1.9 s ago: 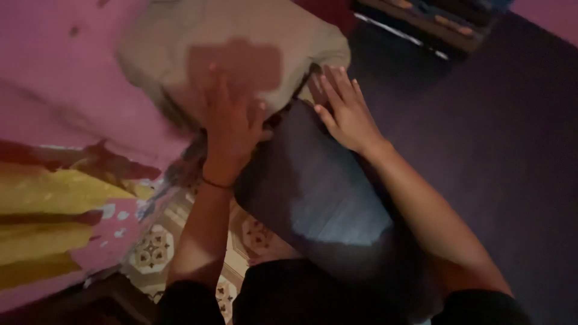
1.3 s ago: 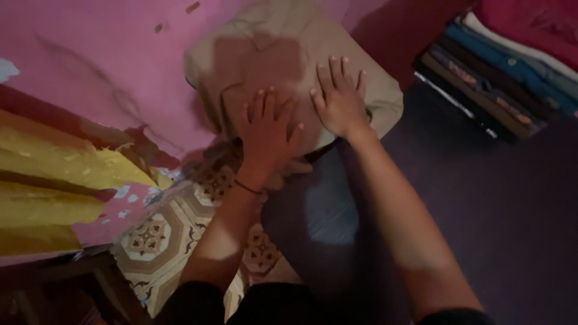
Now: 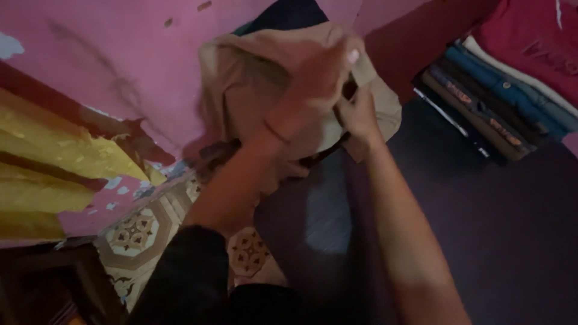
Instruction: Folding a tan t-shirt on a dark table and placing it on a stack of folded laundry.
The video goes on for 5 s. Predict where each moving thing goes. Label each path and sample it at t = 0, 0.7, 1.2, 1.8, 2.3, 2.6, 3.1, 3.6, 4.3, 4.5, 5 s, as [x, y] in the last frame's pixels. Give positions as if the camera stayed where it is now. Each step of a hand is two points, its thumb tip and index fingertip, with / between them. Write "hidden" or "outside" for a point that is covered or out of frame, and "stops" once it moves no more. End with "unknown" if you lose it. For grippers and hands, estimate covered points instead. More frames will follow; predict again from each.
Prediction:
tan t-shirt: [294, 95] [303, 108] [302, 109] [306, 111] [308, 121] [317, 134] [422, 242] outside [478, 273] [483, 284] [465, 309]
left hand: [350, 62]/[350, 59] [251, 73]/[260, 37] [235, 78]/[245, 65] [238, 113]/[232, 98] [244, 139]/[242, 128] [251, 143]/[251, 124] [369, 229]/[376, 214] outside/[453, 319] [499, 217]/[517, 196] [487, 262]/[494, 235] [494, 283]/[497, 249]
right hand: [334, 95]/[353, 63] [333, 79]/[331, 69] [337, 108]/[322, 83] [327, 104]/[327, 92] [339, 114]/[333, 91] [380, 114]/[364, 102] [537, 270]/[498, 251] outside outside [553, 310]/[568, 310] outside

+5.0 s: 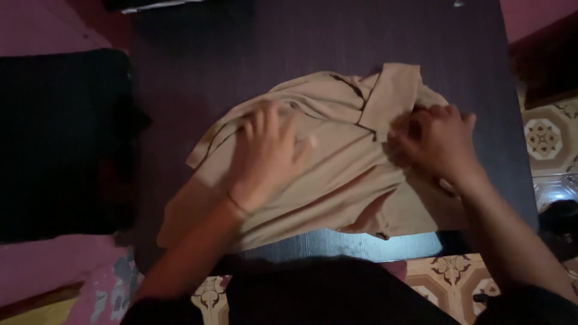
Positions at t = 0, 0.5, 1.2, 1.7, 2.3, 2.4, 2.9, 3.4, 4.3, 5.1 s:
tan t-shirt: [330, 167] [325, 167] [333, 174] [321, 170] [319, 179] [320, 179] [324, 189] [322, 188] [316, 98] [310, 120]
left hand: [315, 139]/[297, 110] [278, 94]/[274, 94] [265, 90]/[257, 72] [257, 115]/[242, 92] [252, 160]/[239, 120] [252, 167]/[244, 127] [245, 181]/[247, 147] [246, 168]/[252, 157] [253, 165]/[246, 133] [278, 106]/[275, 86]
right hand: [392, 139]/[407, 127] [424, 37]/[417, 17] [382, 120]/[391, 94] [384, 89]/[380, 62] [358, 168]/[368, 99] [362, 181]/[370, 113] [378, 157]/[385, 141] [394, 170]/[405, 160] [361, 162]/[368, 115] [394, 84]/[396, 83]

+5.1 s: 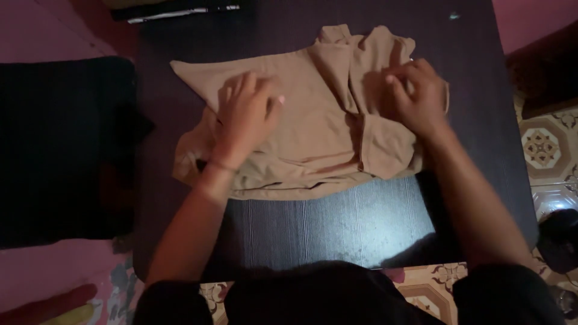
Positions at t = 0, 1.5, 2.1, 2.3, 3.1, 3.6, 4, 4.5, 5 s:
tan t-shirt: [312, 117] [329, 143] [335, 134] [340, 132] [333, 132] [330, 124] [329, 129] [344, 122] [342, 130]
left hand: [281, 103]/[278, 84] [358, 56]/[362, 52] [335, 41]/[336, 4] [333, 45]/[338, 25] [361, 53]/[356, 31] [326, 39]/[323, 24] [278, 79]/[271, 84] [242, 94]/[229, 81] [234, 131]/[206, 110]
right hand: [392, 81]/[394, 81] [369, 76]/[377, 68] [364, 88]/[377, 63] [364, 96]/[389, 54] [395, 66]/[419, 42] [395, 52]/[413, 29] [337, 70]/[338, 52] [376, 60]/[385, 39] [384, 70]/[391, 49]

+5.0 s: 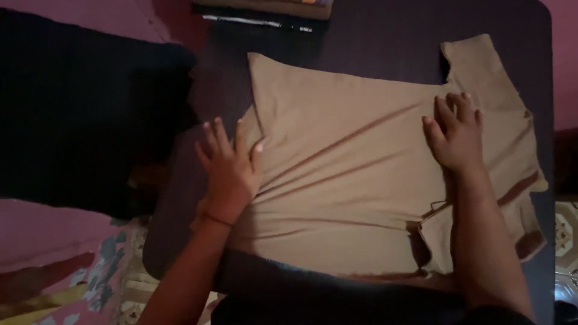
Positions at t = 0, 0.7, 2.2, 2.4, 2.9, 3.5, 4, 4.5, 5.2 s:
tan t-shirt: [370, 172] [363, 169] [363, 171] [363, 172] [350, 161] [366, 160] [350, 154] [353, 152] [364, 158]
left hand: [261, 148]/[240, 121] [268, 110]/[256, 81] [301, 100]/[282, 78] [298, 98]/[276, 73] [283, 78]/[260, 51] [346, 119]/[338, 97] [423, 202]/[433, 172] [442, 271]/[465, 245] [449, 300]/[469, 317]
right hand: [425, 120]/[436, 100] [362, 115]/[368, 93] [418, 104]/[435, 95] [420, 111]/[436, 90] [414, 95]/[428, 71] [432, 152]/[448, 126] [452, 206]/[480, 173] [487, 271]/[507, 221] [505, 240]/[511, 231]

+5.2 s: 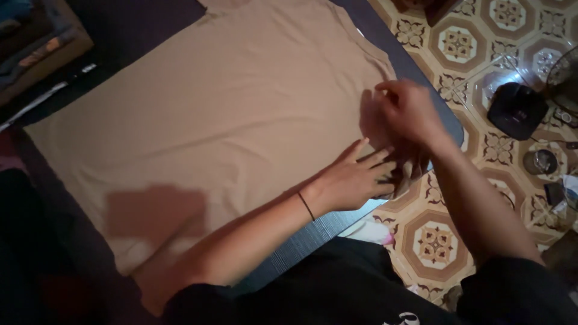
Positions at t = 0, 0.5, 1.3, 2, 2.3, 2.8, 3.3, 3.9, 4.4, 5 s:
tan t-shirt: [226, 131] [227, 131] [232, 136] [219, 150] [229, 140] [242, 141] [234, 153] [231, 158] [234, 161] [233, 165]
left hand: [370, 186]/[392, 186] [368, 191]/[392, 191] [186, 215]/[161, 204] [184, 244]/[140, 235] [178, 220]/[141, 212] [191, 192]/[162, 174] [201, 160]/[175, 138] [223, 52]/[199, 30] [218, 52]/[197, 31] [208, 58]/[206, 32]
right hand: [379, 102]/[378, 91] [386, 120]/[383, 102] [254, 100]/[242, 78] [197, 221]/[160, 196] [206, 152]/[187, 124] [285, 88]/[275, 60] [268, 55]/[260, 26] [260, 12]/outside outside [262, 14]/[259, 11]

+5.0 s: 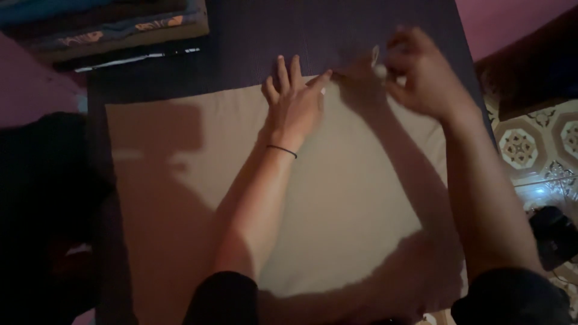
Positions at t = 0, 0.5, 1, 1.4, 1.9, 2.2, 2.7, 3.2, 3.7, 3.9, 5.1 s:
tan t-shirt: [294, 199] [298, 199] [301, 198] [304, 200] [301, 199] [302, 200] [300, 199] [300, 197] [305, 203] [304, 204] [300, 200]
left hand: [318, 93]/[327, 70] [332, 89]/[329, 71] [341, 99]/[346, 81] [344, 99]/[342, 74] [342, 96]/[339, 74] [340, 98]/[333, 72] [339, 99]/[332, 68] [215, 104]/[199, 88] [192, 105]/[174, 83] [186, 107]/[169, 85] [117, 122]/[118, 115]
right hand: [393, 79]/[392, 75] [381, 117]/[381, 118] [430, 78]/[437, 64] [419, 78]/[427, 69] [380, 94]/[409, 67] [369, 114]/[413, 67] [376, 114]/[411, 63] [342, 103]/[349, 70] [341, 107]/[349, 71] [342, 106]/[349, 70] [401, 81]/[401, 68]

